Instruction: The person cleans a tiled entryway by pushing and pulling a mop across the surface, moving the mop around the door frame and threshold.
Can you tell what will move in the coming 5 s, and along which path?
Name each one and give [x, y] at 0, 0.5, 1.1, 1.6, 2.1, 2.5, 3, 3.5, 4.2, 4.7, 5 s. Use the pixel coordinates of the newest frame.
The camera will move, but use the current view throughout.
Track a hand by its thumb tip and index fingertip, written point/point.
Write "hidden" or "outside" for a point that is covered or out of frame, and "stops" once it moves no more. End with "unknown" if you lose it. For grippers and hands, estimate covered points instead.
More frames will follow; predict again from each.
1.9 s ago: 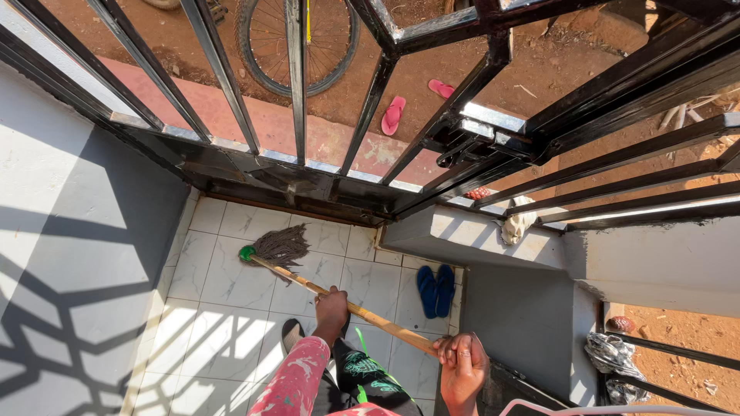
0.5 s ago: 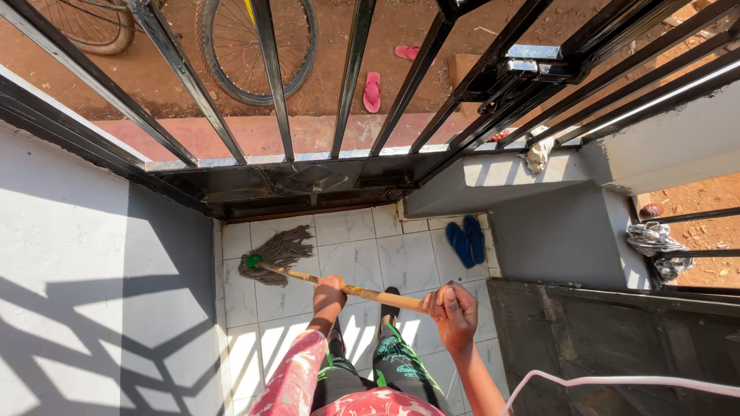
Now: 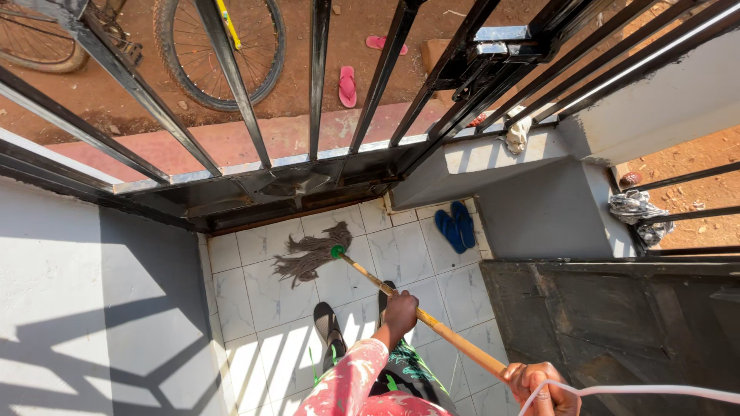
string mop with wooden handle: [379, 284] [409, 273] [300, 304] [394, 275] [382, 252] [345, 256] [270, 267] [269, 308] [349, 260] [369, 282] [341, 303]
left hand: [411, 309]/[412, 305] [432, 298]/[441, 294] [340, 314]/[338, 305] [421, 301]/[429, 295] [411, 274]/[411, 273] [377, 269]/[380, 267] [310, 268]/[313, 267] [310, 288]/[310, 286] [383, 282]/[385, 281] [403, 296]/[408, 295] [376, 308]/[378, 303]
right hand: [540, 377]/[528, 390] [557, 342]/[537, 357] [452, 304]/[444, 319] [525, 364]/[516, 381] [508, 324]/[494, 337] [483, 294]/[472, 309] [387, 266]/[385, 283] [355, 248]/[362, 265] [405, 354]/[413, 356] [496, 291]/[488, 310] [491, 291]/[483, 307]

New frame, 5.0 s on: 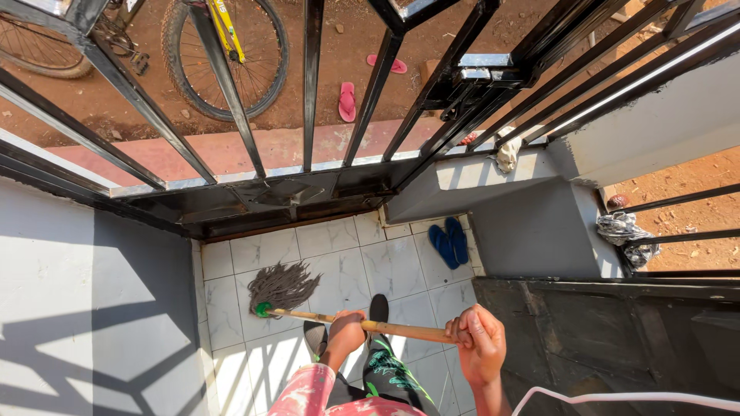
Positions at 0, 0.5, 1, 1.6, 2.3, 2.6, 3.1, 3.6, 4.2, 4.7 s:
string mop with wooden handle: [326, 319] [378, 264] [410, 254] [389, 295] [268, 320] [260, 365] [316, 349] [428, 300] [422, 333] [368, 366]
left hand: [362, 325]/[365, 320] [406, 285]/[406, 282] [426, 286]/[427, 286] [423, 309]/[428, 308] [314, 310]/[314, 307] [309, 331]/[305, 326] [361, 328]/[362, 327] [454, 299]/[455, 297] [456, 318]/[456, 315] [403, 349]/[402, 345]
right hand: [474, 311]/[465, 328] [490, 324]/[495, 342] [477, 345]/[483, 355] [547, 300]/[535, 318] [385, 287]/[384, 306] [335, 290]/[346, 307] [448, 332]/[456, 348] [557, 380]/[560, 385] [603, 296]/[593, 313] [539, 355]/[532, 370]

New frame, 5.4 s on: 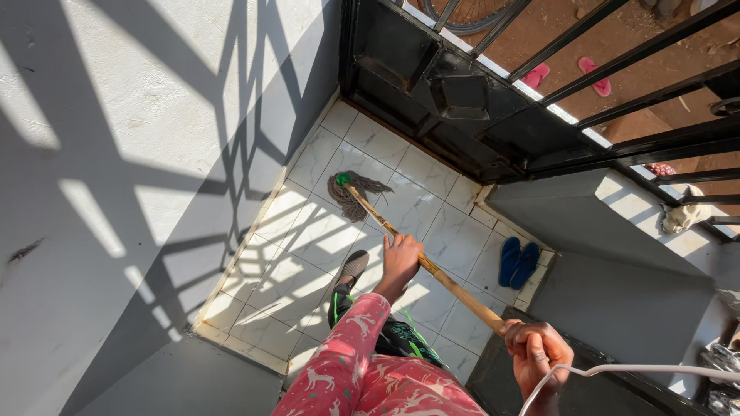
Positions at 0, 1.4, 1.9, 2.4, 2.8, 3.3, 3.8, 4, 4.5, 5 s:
string mop with wooden handle: [391, 230] [431, 261] [374, 241] [445, 210] [439, 251] [372, 240] [453, 251] [496, 283] [520, 336] [447, 306]
left hand: [417, 254]/[419, 254] [434, 295]/[440, 294] [387, 274]/[388, 273] [444, 249]/[442, 242] [451, 299]/[447, 293] [383, 274]/[384, 274] [446, 286]/[443, 280] [481, 320]/[480, 313] [512, 369]/[512, 364] [435, 318]/[438, 311]
right hand: [539, 336]/[520, 341] [537, 410]/outside [517, 366]/[499, 372] [479, 352]/[473, 361] outside [509, 382]/[489, 385] outside outside outside outside

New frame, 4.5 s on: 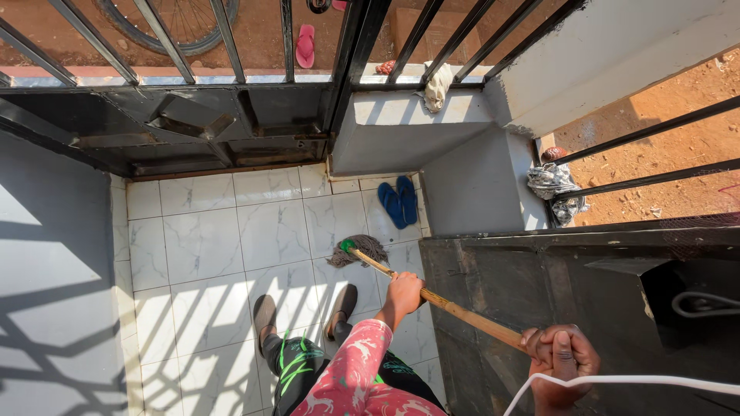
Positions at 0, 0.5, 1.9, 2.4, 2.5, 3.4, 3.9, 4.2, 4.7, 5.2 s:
string mop with wooden handle: [388, 273] [317, 303] [352, 294] [235, 351] [235, 355] [158, 337] [165, 414] [180, 362] [247, 301] [271, 332]
left hand: [423, 292]/[423, 287] [341, 308]/[340, 300] [386, 299]/[393, 295] [282, 340]/[282, 338] [280, 342]/[281, 338] [227, 308]/[228, 303] [231, 356]/[229, 355] [250, 327]/[251, 327] [311, 293]/[307, 295] [328, 317]/[328, 315]
right hand: [566, 332]/[544, 343] [466, 324]/[458, 338] [519, 308]/[507, 322] [367, 330]/[364, 347] [363, 335]/[361, 354] [251, 341]/[260, 354] [225, 347]/[244, 360] [271, 376]/[290, 385] outside [403, 313]/[395, 331]

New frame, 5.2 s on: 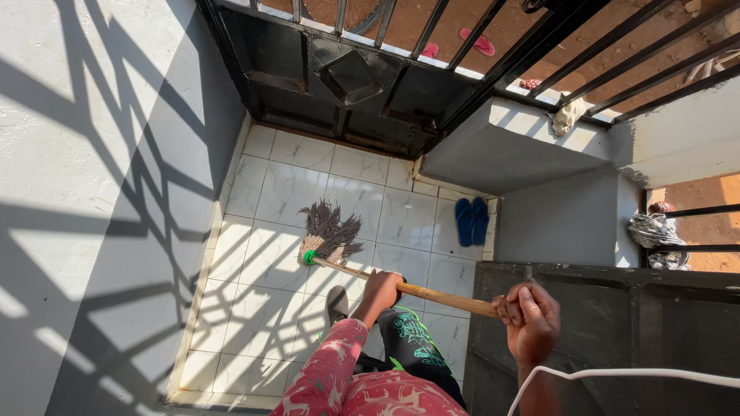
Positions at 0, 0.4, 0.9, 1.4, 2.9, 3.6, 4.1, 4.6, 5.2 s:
string mop with wooden handle: [365, 276] [348, 276] [412, 209] [460, 196] [269, 270] [272, 300] [350, 290] [464, 324] [449, 348]
left hand: [400, 289]/[400, 287] [370, 280]/[372, 281] [419, 238]/[420, 234] [456, 235]/[450, 229] [311, 270]/[309, 267] [315, 289]/[313, 289] [378, 295]/[374, 294] [472, 347]/[466, 339] [480, 362]/[477, 354]
right hand: [525, 290]/[512, 302] [497, 278]/[486, 293] [534, 277]/[533, 289] [524, 278]/[525, 285] [394, 260]/[390, 276] [396, 265]/[399, 283] [480, 354]/[475, 373] outside outside

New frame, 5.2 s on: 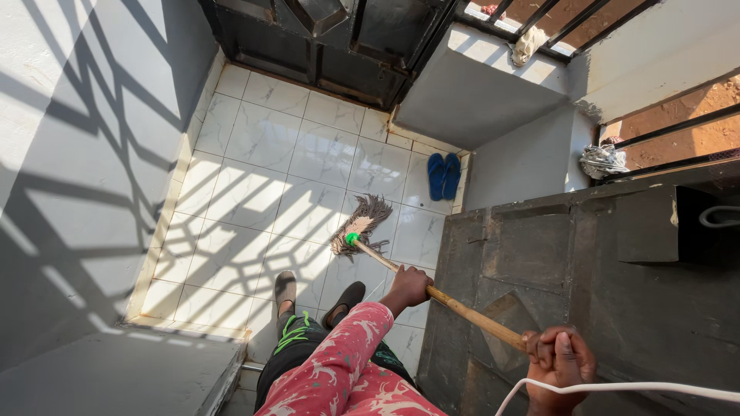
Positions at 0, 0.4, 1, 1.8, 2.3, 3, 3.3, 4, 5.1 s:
string mop with wooden handle: [393, 267] [336, 255] [208, 213] [239, 243] [333, 228] [302, 260] [317, 258] [463, 267] [463, 267]
left hand: [429, 295]/[429, 288] [374, 282]/[375, 277] [253, 231]/[253, 229] [283, 257]/[285, 253] [357, 267]/[356, 261] [332, 292]/[334, 285] [336, 289]/[342, 263] [456, 300]/[460, 293] [456, 297]/[460, 295]
right hand: [566, 335]/[545, 345] [496, 316]/[480, 322] [293, 261]/[285, 274] [364, 257]/[350, 272] [368, 349]/[352, 357] [451, 331]/[433, 338] [441, 324]/[426, 343] [526, 366]/[514, 373] [501, 379]/[487, 385]

